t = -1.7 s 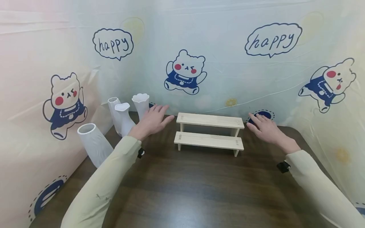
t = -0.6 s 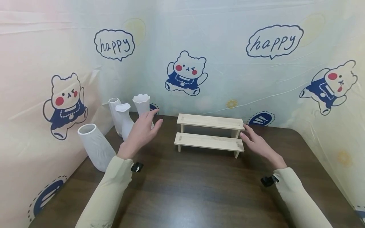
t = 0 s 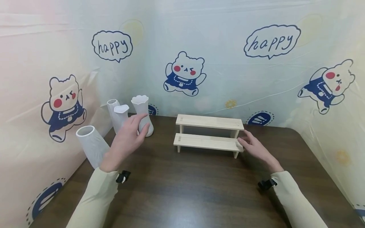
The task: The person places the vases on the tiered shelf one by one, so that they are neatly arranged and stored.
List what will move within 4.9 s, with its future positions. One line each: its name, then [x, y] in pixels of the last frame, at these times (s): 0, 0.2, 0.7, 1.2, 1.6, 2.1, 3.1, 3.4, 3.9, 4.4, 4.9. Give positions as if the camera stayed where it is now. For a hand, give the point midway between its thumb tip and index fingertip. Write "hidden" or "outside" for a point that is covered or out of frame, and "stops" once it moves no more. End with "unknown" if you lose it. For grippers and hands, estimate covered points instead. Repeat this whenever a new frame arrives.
white tapered textured vase: [94, 147] [94, 147] [94, 147] [94, 147] [94, 147] [94, 147] [103, 152] [104, 152] [108, 151] [115, 149] [122, 145]
left hand: [142, 120] [135, 119] [111, 114] [94, 111] [90, 114] [91, 119] [86, 123] [88, 124] [94, 123] [101, 121] [111, 117]
right hand: [236, 134] [235, 136] [231, 138] [230, 139] stops

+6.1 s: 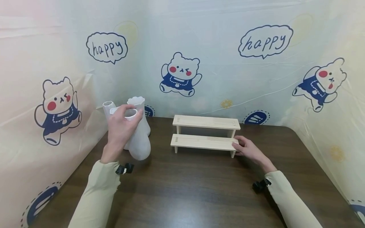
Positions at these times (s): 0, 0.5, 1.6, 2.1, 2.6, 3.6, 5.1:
white tapered textured vase: [137, 136] [146, 133] [170, 125] [181, 123] [193, 124] [209, 123] [212, 125]
left hand: [131, 109] [143, 107] [170, 97] [184, 96] [199, 98] [215, 99] [218, 102]

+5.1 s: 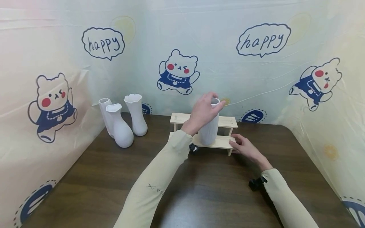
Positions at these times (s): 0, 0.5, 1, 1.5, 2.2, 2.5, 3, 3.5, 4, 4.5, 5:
left hand: [216, 100] [209, 100] [199, 105] [192, 113] [177, 117] [167, 116] [150, 115] [135, 111] [121, 108] [107, 108] [98, 109]

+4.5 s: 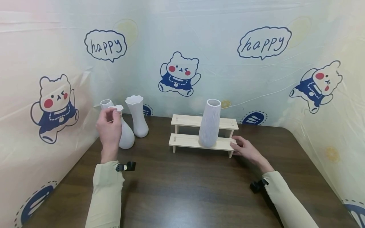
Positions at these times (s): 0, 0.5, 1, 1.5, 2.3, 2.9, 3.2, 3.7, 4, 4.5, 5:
white bulbous vase with narrow neck: [124, 130] [124, 130] [124, 130] [123, 130] [124, 130] [124, 132] [124, 132] [127, 134] [130, 134] [137, 131] [143, 128]
left hand: [109, 109] [100, 110] [101, 111] [107, 112] [111, 116] [114, 117] [117, 119] [125, 120] [129, 123] [137, 125] [144, 122]

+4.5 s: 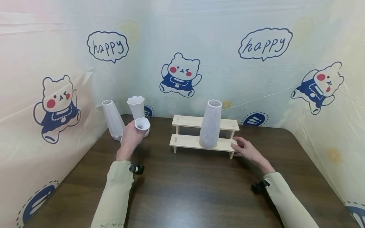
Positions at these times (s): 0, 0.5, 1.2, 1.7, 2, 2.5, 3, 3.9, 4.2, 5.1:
white bulbous vase with narrow neck: [138, 131] [144, 128] [147, 130] [161, 133] [170, 128] [183, 122] [189, 121] [193, 124] stops
left hand: [138, 125] [145, 123] [151, 122] [165, 125] [172, 119] [184, 111] [190, 106] [196, 107] [195, 108] [192, 110]

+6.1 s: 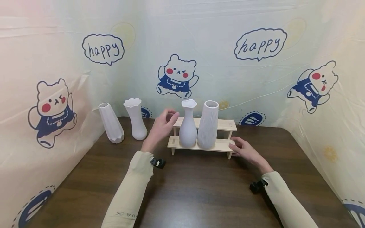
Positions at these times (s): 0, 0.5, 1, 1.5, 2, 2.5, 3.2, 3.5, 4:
left hand: [172, 113] [159, 112] [144, 109] [132, 101] [129, 98] [127, 99] [128, 102] [128, 102] [131, 104]

